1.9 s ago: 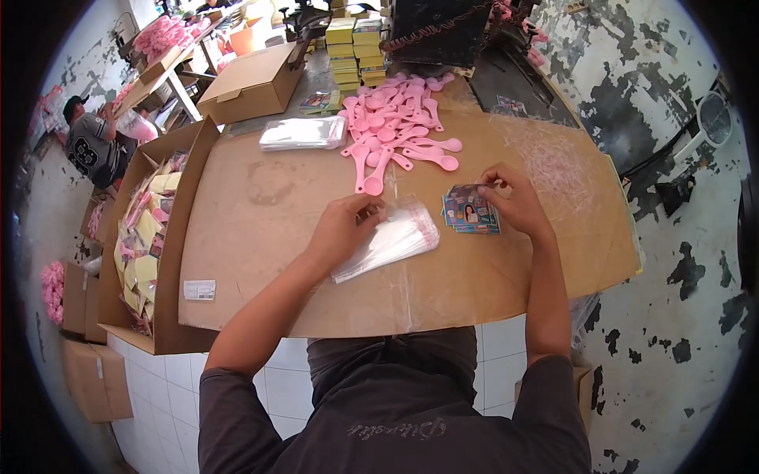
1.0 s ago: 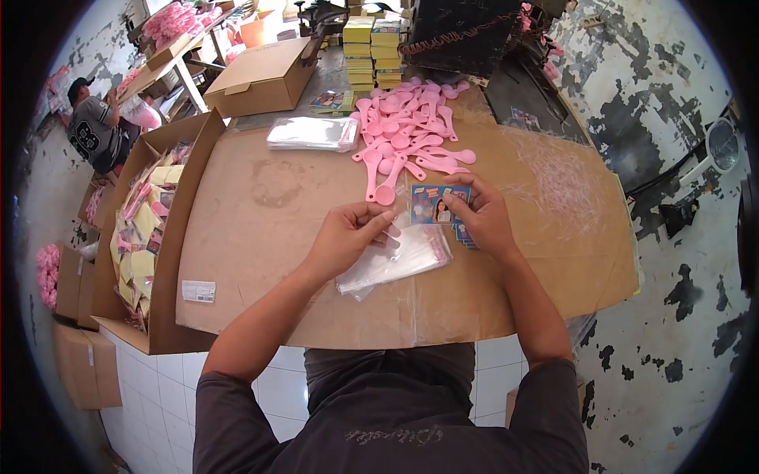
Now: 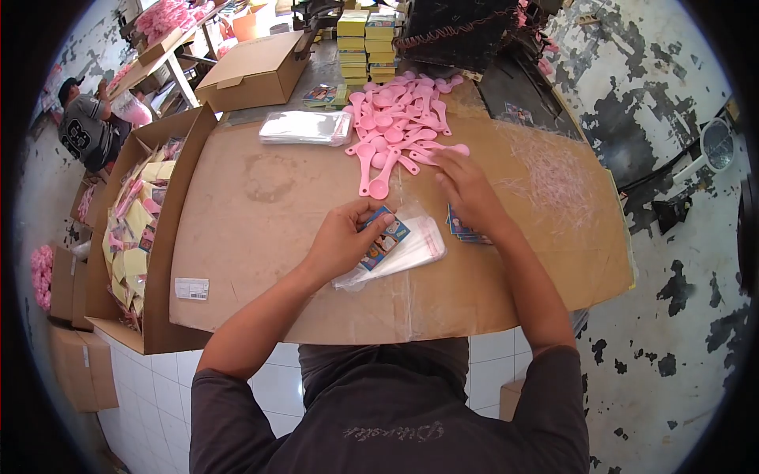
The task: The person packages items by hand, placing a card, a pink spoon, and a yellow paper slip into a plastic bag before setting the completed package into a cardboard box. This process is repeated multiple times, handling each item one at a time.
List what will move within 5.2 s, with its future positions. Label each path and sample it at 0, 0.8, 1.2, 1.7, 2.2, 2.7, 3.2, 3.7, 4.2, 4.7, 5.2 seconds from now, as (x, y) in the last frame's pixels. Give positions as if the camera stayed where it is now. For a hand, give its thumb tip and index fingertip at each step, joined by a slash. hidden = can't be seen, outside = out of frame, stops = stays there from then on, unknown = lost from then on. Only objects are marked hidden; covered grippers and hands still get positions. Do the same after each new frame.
blue picture card with yellow back: (383, 238) (386, 251) (383, 248) (388, 251) (395, 255) (397, 259) (396, 252) (400, 234) (405, 238) (407, 240) (404, 229)
clear plastic bag: (379, 244) (383, 252) (381, 248) (400, 235) (393, 252) (397, 253) (396, 245) (400, 234) (405, 240) (407, 244) (404, 234)
pink plastic spoon: (427, 155) (418, 200) (375, 264) (420, 238) (381, 292) (379, 287) (391, 284) (398, 266) (400, 270) (403, 274) (401, 264)
left hand: (391, 221)/(392, 217) (399, 228)/(403, 223) (393, 216)/(401, 216) (386, 230)/(400, 192) (387, 219)/(394, 203) (392, 231)/(397, 208) (389, 218)/(394, 200) (381, 201)/(386, 190) (386, 215)/(394, 208) (387, 217)/(397, 207) (388, 213)/(392, 193)
right hand: (438, 176)/(437, 163) (418, 204)/(427, 154) (420, 211)/(412, 191) (432, 209)/(431, 199) (412, 203)/(407, 189) (437, 186)/(440, 186) (562, 180)/(564, 162) (410, 214)/(398, 195) (425, 212)/(417, 208) (426, 218)/(418, 208) (421, 231)/(409, 200)

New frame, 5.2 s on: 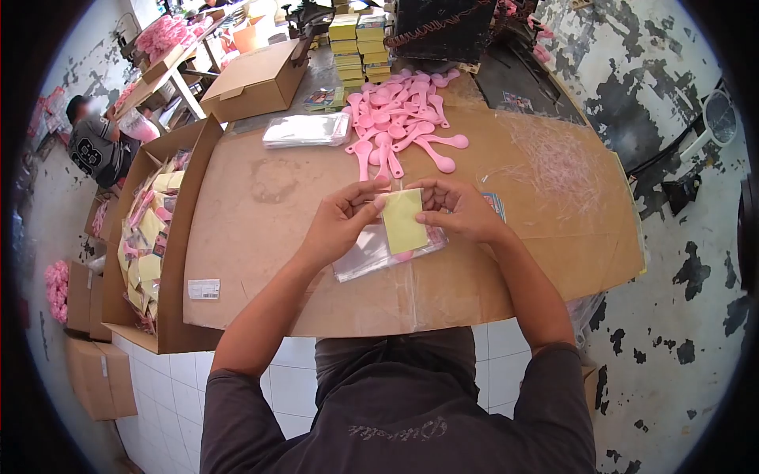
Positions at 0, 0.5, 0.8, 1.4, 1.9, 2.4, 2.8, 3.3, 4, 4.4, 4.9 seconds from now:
blue picture card with yellow back: (404, 220) (377, 183) (209, 183) (167, 180) stops
clear plastic bag: (404, 225) (377, 195) (211, 186) (167, 182) stops
pink plastic spoon: (403, 255) (376, 233) (228, 215) hidden hidden hidden hidden hidden hidden hidden hidden
blue picture card with yellow back: (468, 209) (468, 209) (468, 209) (473, 207) (469, 205) (447, 198) (444, 198) (431, 182) (399, 202) (376, 214) (360, 229)
clear plastic bag: hidden hidden (384, 232) (384, 232) (391, 222) (381, 265) (368, 260) (363, 231) (364, 232) (369, 229) (356, 237)
left hand: (384, 204)/(389, 185) (355, 182)/(354, 169) (183, 193)/(181, 180) (352, 207)/(350, 180) (387, 210)/(381, 200) (391, 221)/(387, 203) (375, 269)/(378, 256) (368, 205)/(374, 200) (368, 206)/(372, 197) (366, 202)/(369, 186) (364, 205)/(368, 189)
right hand: (419, 220)/(406, 190) (434, 187)/(431, 171) (456, 179)/(456, 167) (480, 203)/(480, 189) (478, 198)/(482, 187) (455, 187)/(452, 178) (450, 188)/(447, 179) (439, 174)/(436, 164) (410, 193)/(406, 181) (397, 201)/(394, 185) (425, 163)/(425, 150)

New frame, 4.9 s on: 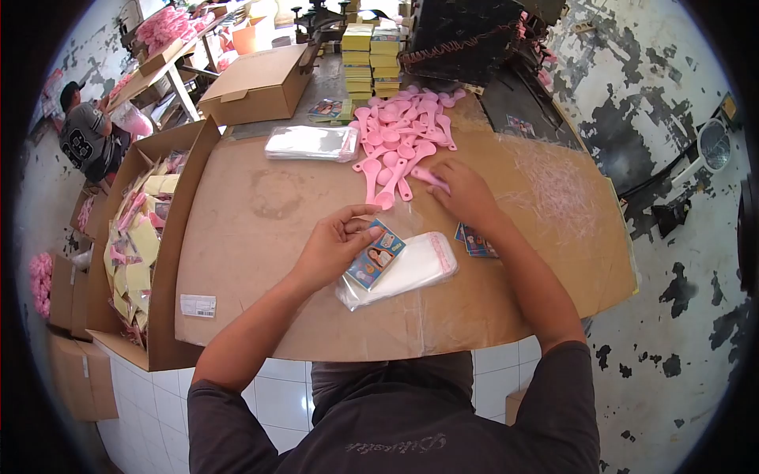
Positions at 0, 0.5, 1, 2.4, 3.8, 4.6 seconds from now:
blue picture card with yellow back: (374, 255) (382, 260) (387, 271) (383, 284) (391, 261) (403, 261)
clear plastic bag: (369, 263) (378, 264) (378, 269) (378, 284) (392, 264) (404, 263)
pink plastic spoon: (431, 179) (422, 208) (376, 270) hidden (388, 232) (407, 293)
left hand: (378, 230)/(380, 212) (386, 240)/(389, 221) (387, 235)/(393, 221) (382, 247)/(384, 222) (376, 226)/(380, 211) (374, 239)/(389, 229)
right hand: (436, 187)/(436, 174) (431, 196)/(433, 158) (407, 231)/(400, 200) (391, 232)/(388, 218) (404, 245)/(393, 225) (425, 235)/(418, 230)

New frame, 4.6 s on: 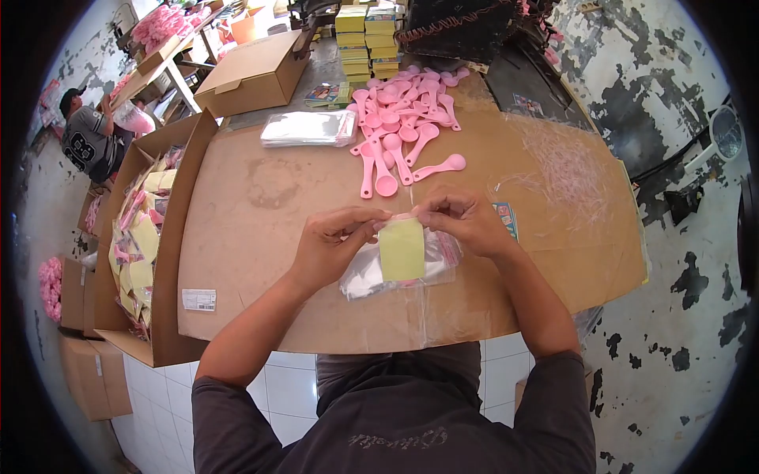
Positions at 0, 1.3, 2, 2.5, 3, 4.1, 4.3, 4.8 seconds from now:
blue picture card with yellow back: (402, 249) (337, 205) hidden hidden hidden hidden hidden hidden
clear plastic bag: (402, 251) (340, 211) hidden hidden hidden hidden hidden hidden
pink plastic spoon: (407, 283) (369, 242) hidden hidden hidden hidden hidden hidden
blue picture card with yellow back: (504, 218) (504, 218) (497, 218) (496, 208) (447, 209) (375, 252) (381, 253) (377, 268)
clear plastic bag: hidden (422, 266) (422, 266) (402, 248) (377, 271) (366, 264) (371, 263) (370, 270)
pink plastic spoon: (441, 167) (441, 167) (441, 167) (441, 167) (441, 167) (430, 150) (434, 179) (397, 225)
left hand: (371, 227)/(386, 215) (312, 211)/(314, 202) (410, 250)/(410, 219) (392, 220)/(392, 207) (399, 227)/(403, 226) (390, 217)/(394, 208) (397, 223)/(400, 213) (392, 217)/(400, 208)
right hand: (425, 221)/(417, 216) (464, 207)/(457, 183) (493, 217)/(494, 196) (493, 198)/(495, 188) (454, 194)/(450, 177) (434, 161)/(425, 140) (446, 155)/(442, 124) (424, 193)/(412, 170)

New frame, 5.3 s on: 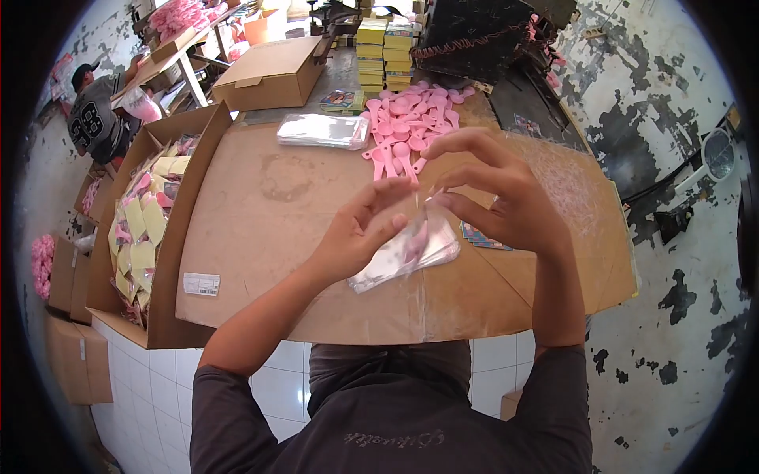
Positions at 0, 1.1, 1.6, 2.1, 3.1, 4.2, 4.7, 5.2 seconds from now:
blue picture card with yellow back: hidden (402, 263) (397, 242) (401, 242) (420, 244) (417, 238) hidden hidden
clear plastic bag: (409, 237) (408, 261) (398, 235) (419, 237) (442, 226) (452, 237) hidden hidden
blue picture card with yellow back: (481, 226) (481, 226) (481, 226) (481, 226) (481, 226) (481, 226) (481, 226) (502, 199)
left hand: (405, 220)/(411, 185) (413, 234)/(411, 204) (391, 199)/(402, 197) (393, 202)/(400, 198) (395, 213)/(403, 204) (394, 211)/(397, 192) (196, 217)/(217, 194) (405, 233)/(403, 218)
right hand: (450, 199)/(443, 190) (435, 183)/(439, 175) (578, 185)/(575, 168) (416, 220)/(409, 196) (437, 213)/(424, 209) (430, 235)/(416, 205) (498, 222)/(497, 203) (501, 209)/(502, 204)

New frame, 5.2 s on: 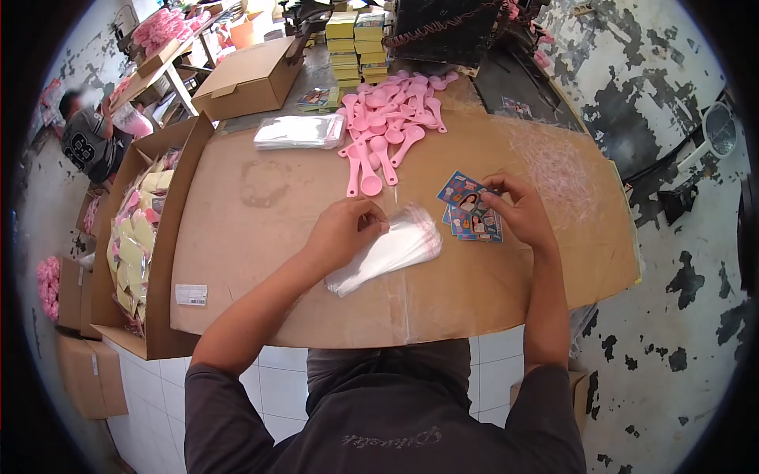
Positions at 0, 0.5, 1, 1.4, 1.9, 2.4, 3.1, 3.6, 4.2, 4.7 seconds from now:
blue picture card with yellow back: (465, 193) (414, 244) (405, 184) (392, 186) (403, 208) (411, 208) (419, 213) (393, 216) (349, 222) (344, 227)
clear plastic bag: (385, 241) (363, 233) (367, 238) (366, 248) (375, 252) (373, 250) (378, 249) (379, 234) (360, 233) (359, 239)
pink plastic spoon: (383, 158) (383, 158) (383, 158) (383, 158) (383, 158) (383, 158) (383, 158) (383, 158) (383, 158) (413, 172)
left hand: (383, 231)/(380, 216) (358, 200)/(364, 188) (370, 203)/(380, 210) (374, 210)/(379, 212) (380, 223)/(386, 223) (379, 215)/(389, 221) (376, 214)/(381, 219) (386, 237)/(384, 221) (370, 214)/(372, 211) (368, 212)/(369, 203)
right hand: (485, 199)/(485, 194) (433, 242)/(422, 235) (437, 181)/(431, 166) (427, 180)/(417, 162) (422, 201)/(410, 190) (430, 196)/(425, 194) (435, 204)/(423, 197) (415, 212)/(407, 191) (402, 171)/(393, 160) (437, 175)/(433, 168)

